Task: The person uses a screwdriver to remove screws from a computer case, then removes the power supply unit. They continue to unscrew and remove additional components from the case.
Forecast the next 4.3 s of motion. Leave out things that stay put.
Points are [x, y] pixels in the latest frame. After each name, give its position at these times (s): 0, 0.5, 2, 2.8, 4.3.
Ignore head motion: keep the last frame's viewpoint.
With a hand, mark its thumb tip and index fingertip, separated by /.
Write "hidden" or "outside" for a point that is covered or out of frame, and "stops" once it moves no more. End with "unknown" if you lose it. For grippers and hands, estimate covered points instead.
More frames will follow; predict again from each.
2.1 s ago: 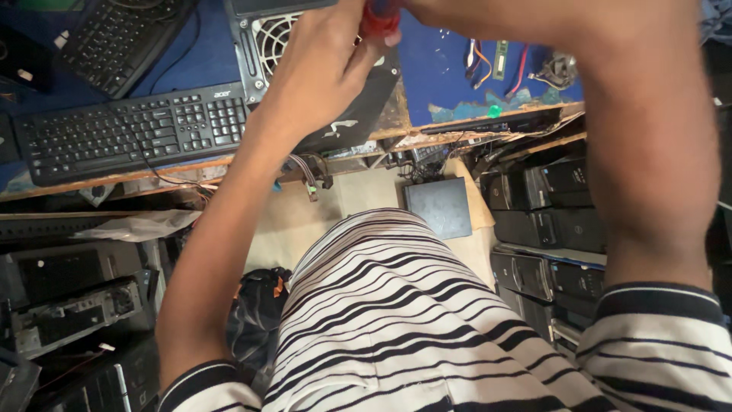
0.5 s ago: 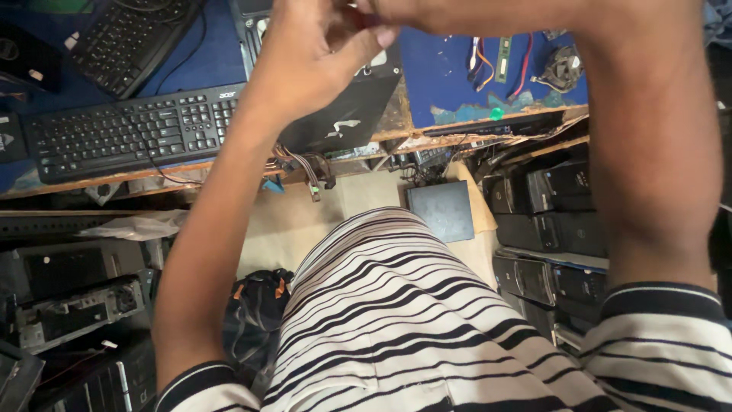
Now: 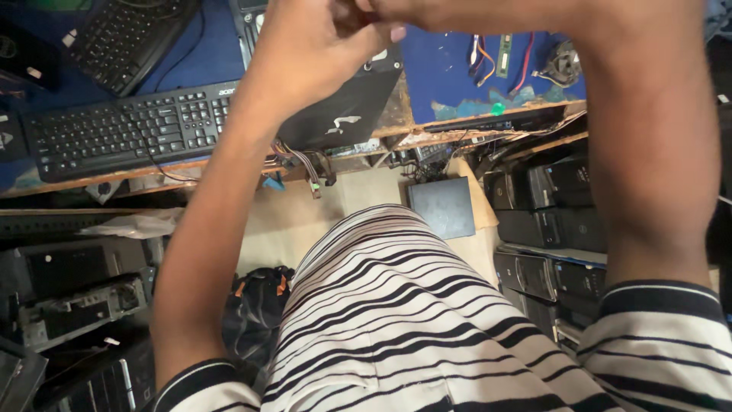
red and blue screwdriver: [366, 14] [362, 1] [204, 28] [230, 28] [219, 18]
left hand: [392, 33]/[385, 17] [392, 17]/[378, 11] [265, 3]/[263, 3] [281, 3]/outside outside

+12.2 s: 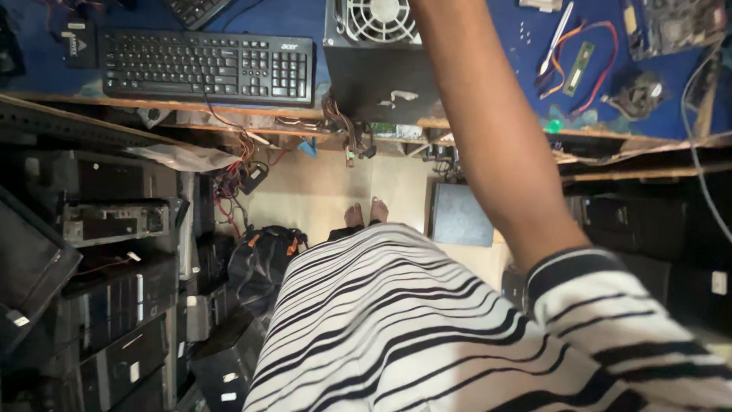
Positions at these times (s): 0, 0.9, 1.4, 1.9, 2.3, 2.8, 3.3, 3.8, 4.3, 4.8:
left hand: [223, 159]/[211, 168] outside/[319, 4] outside outside outside outside outside outside outside outside

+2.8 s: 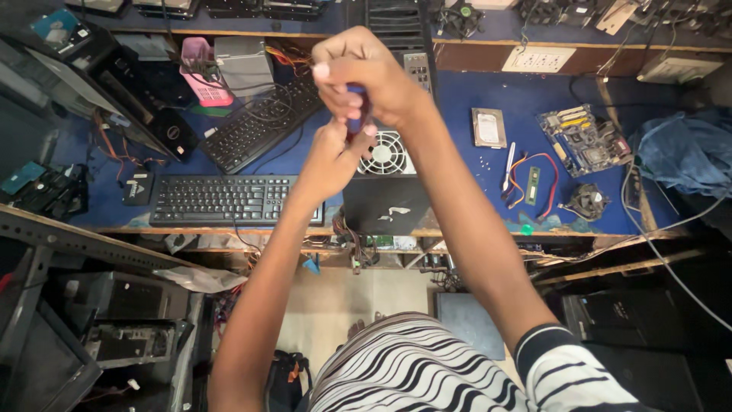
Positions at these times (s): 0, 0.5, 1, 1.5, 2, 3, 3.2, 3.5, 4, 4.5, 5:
left hand: [370, 127]/[366, 125] [373, 126]/[364, 123] [368, 128]/[364, 109] [366, 125]/[359, 95] [361, 128]/[360, 112] [367, 130]/[359, 129] [363, 134]/[352, 101] [366, 129]/[357, 112] [367, 130]/[359, 124] [365, 134]/[358, 121] [365, 128]/[360, 129]
right hand: [316, 64]/[343, 83] [311, 56]/[336, 80] [317, 48]/[337, 77] [321, 47]/[336, 73] [312, 53]/[329, 76] [320, 71]/[339, 84] [322, 58]/[334, 78] [320, 65]/[340, 83] [322, 74]/[343, 84] [319, 78]/[338, 85] [308, 77]/[319, 81]

